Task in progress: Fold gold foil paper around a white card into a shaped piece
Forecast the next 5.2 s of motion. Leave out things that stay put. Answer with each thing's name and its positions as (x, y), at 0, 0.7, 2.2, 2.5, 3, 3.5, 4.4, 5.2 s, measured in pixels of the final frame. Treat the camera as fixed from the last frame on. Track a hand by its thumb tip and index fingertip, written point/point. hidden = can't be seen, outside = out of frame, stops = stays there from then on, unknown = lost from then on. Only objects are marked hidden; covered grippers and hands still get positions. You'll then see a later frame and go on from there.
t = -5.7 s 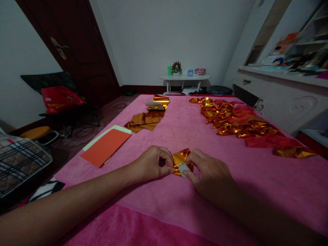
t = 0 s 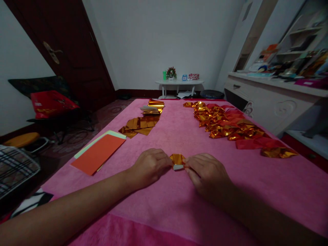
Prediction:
folded gold foil paper with white backing: (178, 162) (178, 160) (179, 144) (180, 141) (180, 141) (176, 136) (177, 141) (179, 136)
left hand: (170, 167)/(174, 167) (172, 159)/(169, 162) (179, 141)/(175, 142) (180, 135)/(179, 143) (177, 133)/(172, 142) (172, 131)/(169, 142) (175, 134)/(171, 143) (181, 141)/(179, 130)
right hand: (189, 167)/(187, 170) (187, 159)/(189, 165) (179, 143)/(183, 148) (180, 139)/(181, 142) (184, 135)/(186, 141) (184, 137)/(182, 138) (178, 143)/(177, 140) (188, 134)/(184, 132)

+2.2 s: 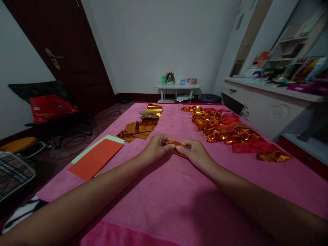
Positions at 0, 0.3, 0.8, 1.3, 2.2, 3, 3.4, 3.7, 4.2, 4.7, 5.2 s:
folded gold foil paper with white backing: (177, 148) (177, 146) (177, 145) (173, 141) (174, 146) (176, 141) (175, 141) (176, 142) (176, 142) (172, 142) (171, 141)
left hand: (176, 146)/(172, 147) (177, 140)/(176, 148) (174, 138)/(169, 147) (169, 135)/(167, 146) (173, 139)/(169, 147) (178, 146)/(177, 134) (178, 145)/(177, 136) (178, 147)/(178, 136) (176, 144)/(178, 136) (176, 143)/(176, 138) (177, 143)/(174, 132)
right hand: (177, 148)/(181, 153) (178, 143)/(178, 147) (181, 140)/(184, 146) (181, 142)/(180, 142) (176, 148)/(175, 145) (184, 138)/(181, 136) (183, 140)/(179, 139) (182, 140)/(179, 139) (183, 140)/(179, 139) (178, 144)/(175, 146) (176, 146)/(172, 149)

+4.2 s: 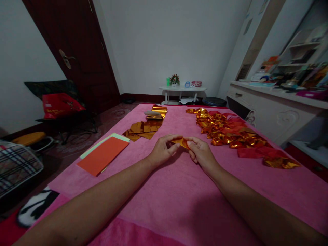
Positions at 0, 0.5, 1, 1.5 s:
right hand: (188, 141)/(184, 140) (183, 145)/(179, 147) (181, 147)/(177, 150) (182, 146)/(183, 156)

